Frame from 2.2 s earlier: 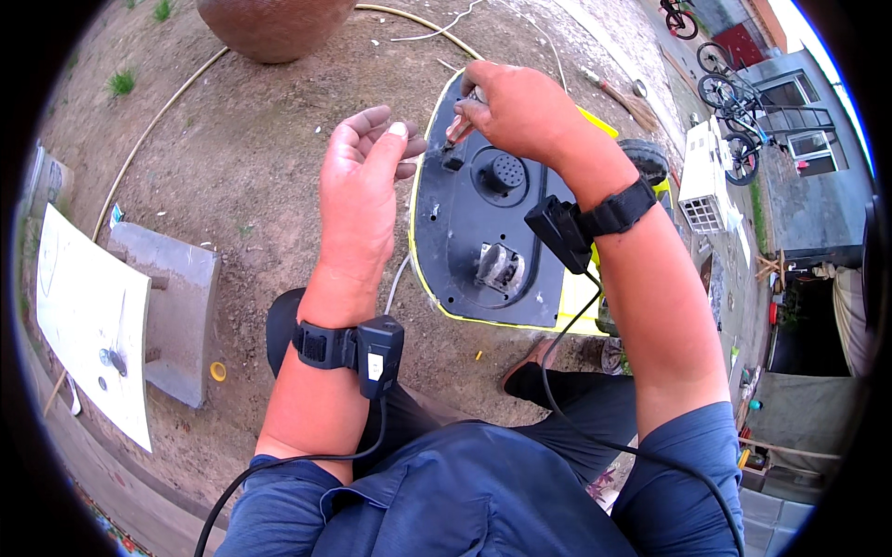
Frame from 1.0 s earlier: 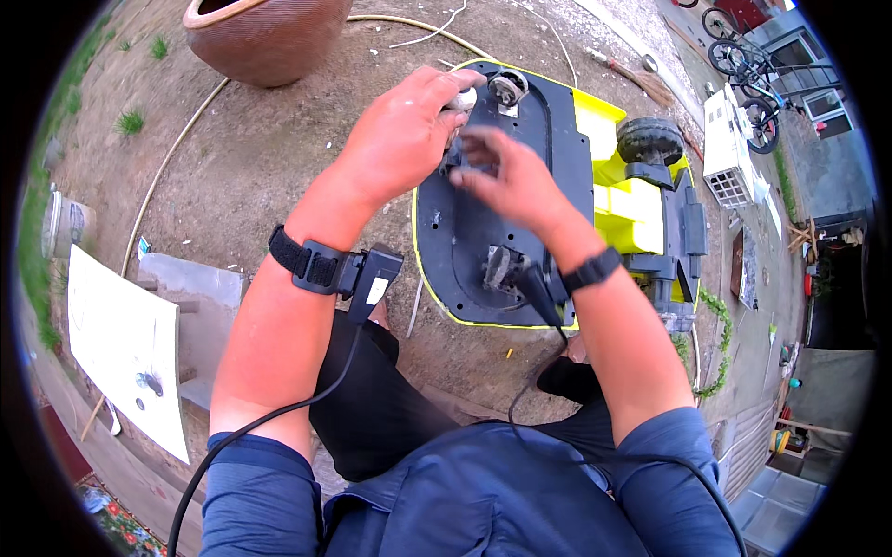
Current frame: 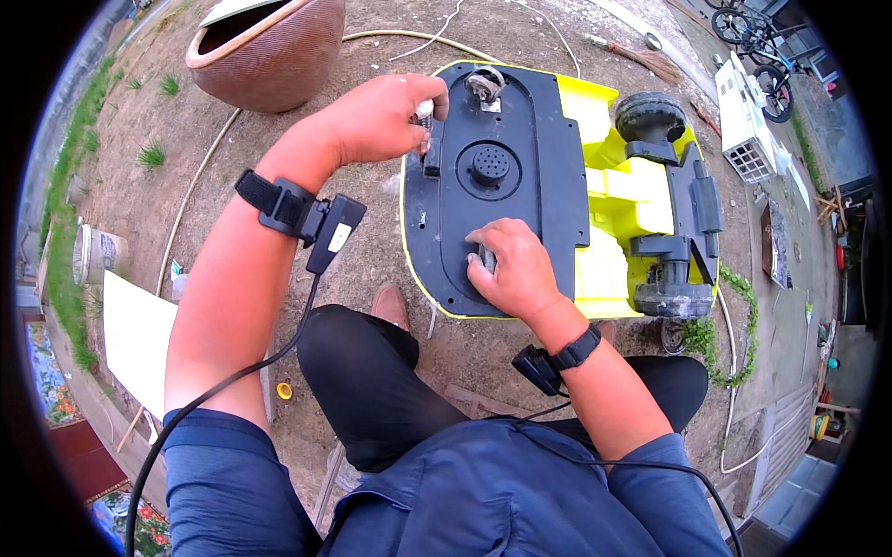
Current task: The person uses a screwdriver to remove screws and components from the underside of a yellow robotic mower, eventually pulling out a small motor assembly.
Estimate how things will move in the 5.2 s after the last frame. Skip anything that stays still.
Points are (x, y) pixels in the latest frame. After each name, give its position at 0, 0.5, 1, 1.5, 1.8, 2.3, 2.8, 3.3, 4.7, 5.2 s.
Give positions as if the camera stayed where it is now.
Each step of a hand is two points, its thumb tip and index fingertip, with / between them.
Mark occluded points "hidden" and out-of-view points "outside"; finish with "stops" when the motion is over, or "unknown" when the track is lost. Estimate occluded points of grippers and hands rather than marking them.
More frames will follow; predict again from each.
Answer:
screwdriver with stars-and-stripes handle: (422, 120) (430, 110) (426, 107) (422, 108) (420, 110) (413, 112) (411, 116) (413, 116) (514, 279) (521, 278)
left hand: (423, 136)/(430, 112) (434, 120)/(423, 100) (435, 120)/(427, 88) (435, 123)/(427, 89) (439, 123)/(416, 91) (425, 121)/(419, 83) (425, 113)/(412, 84) (432, 122)/(419, 94) (518, 289)/(513, 254) (521, 286)/(523, 252)
right hand: (474, 258)/(474, 243) (475, 258)/(473, 242) (473, 256)/(473, 243) (473, 257)/(473, 243) (471, 257)/(472, 243) (468, 255)/(469, 242) (466, 253)/(467, 239) (464, 252)/(466, 240) (559, 317)/(568, 295) (561, 314)/(568, 296)

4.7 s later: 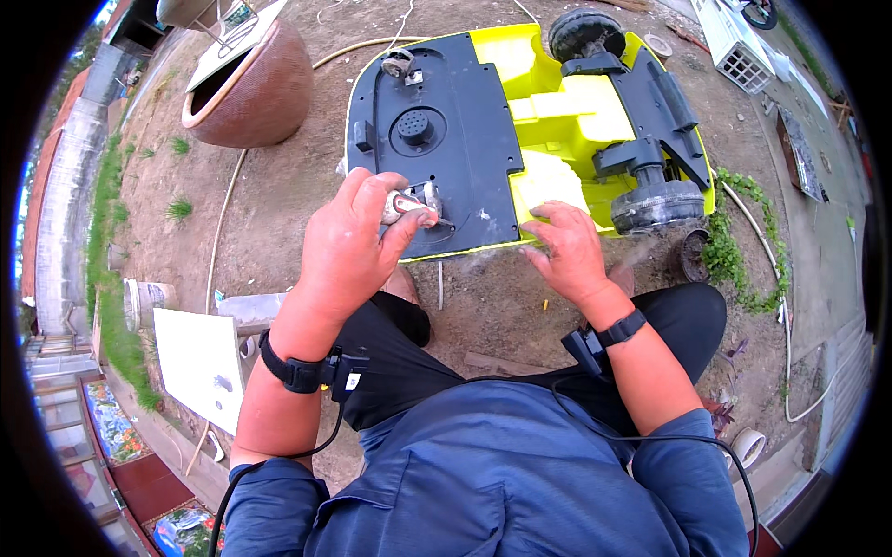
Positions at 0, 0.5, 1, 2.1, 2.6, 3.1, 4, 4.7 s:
screwdriver with stars-and-stripes handle: (408, 207) (405, 203) (321, 240) (372, 236) (375, 235) (373, 235) (367, 227) (383, 230)
left hand: (417, 216)/(399, 185) (411, 211)/(397, 179) (323, 246)/(305, 218) (370, 244)/(363, 222) (382, 246)/(362, 218) (385, 244)/(372, 214) (392, 239)/(378, 211) (400, 245)/(385, 225)
right hand: (528, 253)/(527, 227) (528, 250)/(527, 228) (531, 252)/(532, 228) (530, 250)/(531, 228) (529, 248)/(531, 228) (530, 249)/(530, 226) (359, 252)/(368, 211) (371, 246)/(353, 209)

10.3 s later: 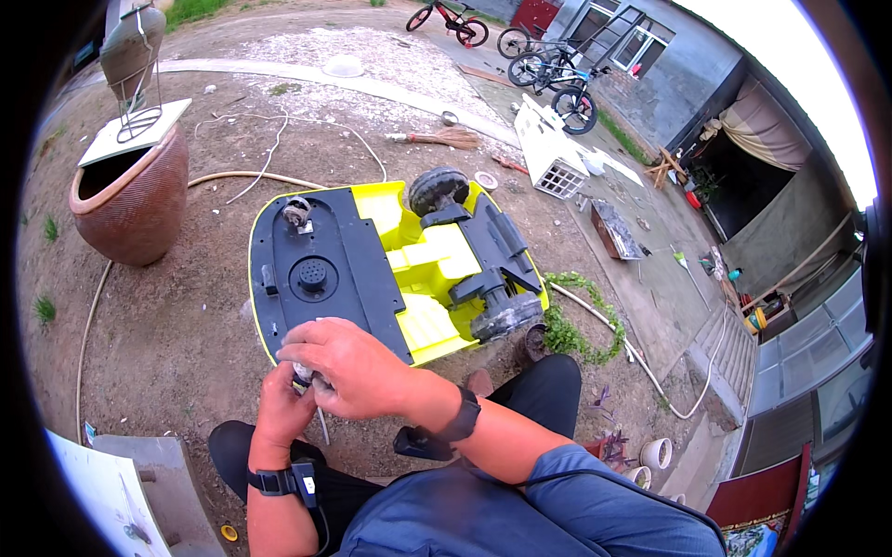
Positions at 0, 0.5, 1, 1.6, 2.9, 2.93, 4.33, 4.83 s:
screwdriver with stars-and-stripes handle: (302, 373) (304, 367) (302, 365) (306, 370) (305, 368) (307, 370) (398, 320) (374, 335)
left hand: (321, 383)/(315, 363) (323, 383)/(317, 365) (322, 381)/(317, 361) (324, 382)/(317, 366) (325, 381)/(320, 363) (325, 381)/(320, 363) (271, 341)/(285, 334) (284, 341)/(294, 333)
right hand: (306, 386)/(290, 351) (316, 376)/(294, 347) (313, 384)/(292, 345) (310, 384)/(291, 350) (314, 386)/(291, 347) (313, 386)/(290, 347) (412, 317)/(412, 283) (389, 337)/(385, 307)

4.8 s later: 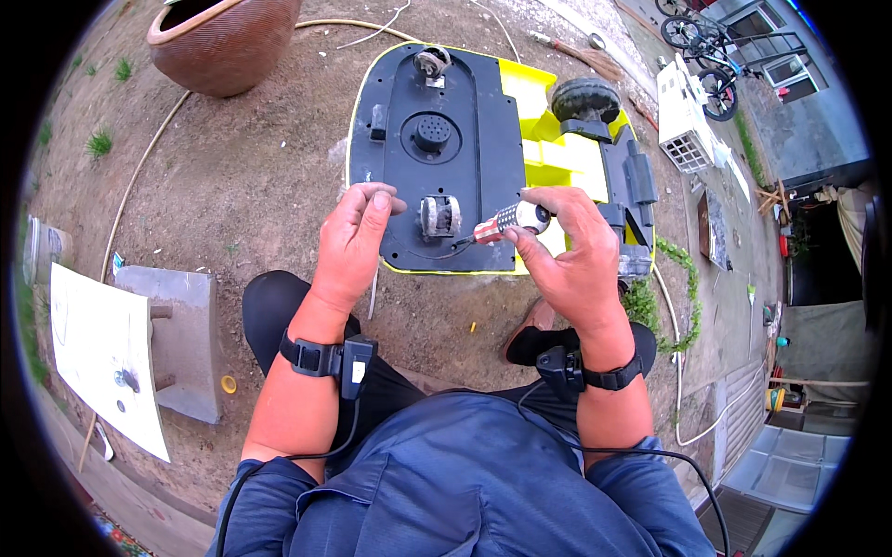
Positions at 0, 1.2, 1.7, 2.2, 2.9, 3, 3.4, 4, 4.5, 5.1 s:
screwdriver with stars-and-stripes handle: (502, 224) (507, 224) (495, 226) (493, 222) (498, 226) (498, 226) (499, 226) (585, 229) (594, 247) (595, 245)
left hand: (382, 195)/(393, 190) (392, 195)/(399, 191) (401, 197)/(401, 192) (423, 213)/(412, 193) (483, 250)/(491, 210) (485, 251)/(489, 213) (488, 252)/(492, 219) (456, 204)/(447, 183) (487, 265)/(489, 237) (481, 284)/(486, 263)
right hand: (517, 233)/(529, 197) (485, 227)/(545, 216) (486, 237)/(516, 207) (515, 233)/(503, 183) (514, 242)/(515, 198) (509, 243)/(517, 200) (509, 243)/(514, 193) (597, 238)/(619, 202) (618, 254)/(637, 220) (615, 246)/(632, 219)

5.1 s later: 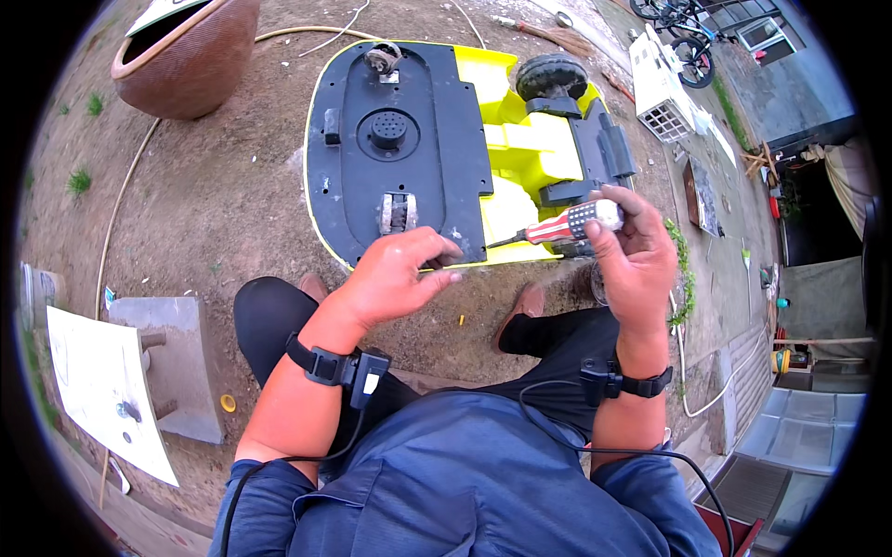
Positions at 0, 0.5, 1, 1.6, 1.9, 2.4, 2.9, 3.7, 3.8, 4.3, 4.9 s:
screwdriver with stars-and-stripes handle: (564, 226) (545, 229) (549, 236) (536, 240) (544, 235) (530, 249) (538, 255) (539, 249) (539, 249) stops
left hand: (451, 279)/(454, 257) (447, 267)/(448, 246) (446, 265)/(449, 242) (448, 263)/(450, 240) (449, 263)/(449, 240) (495, 259)/(509, 227) (517, 269)/(522, 243) (512, 264)/(515, 239) (513, 263)/(516, 237) (522, 258)/(518, 238) (521, 264)/(522, 235)
right hand: (586, 225)/(602, 194) (552, 233)/(570, 199) (530, 227)/(583, 230) (518, 245)/(561, 221) (538, 240)/(566, 215) (543, 272)/(536, 221) (533, 272)/(544, 223) (536, 263)/(555, 223) (539, 264)/(553, 227) (550, 260)/(566, 225) (548, 262)/(559, 220)

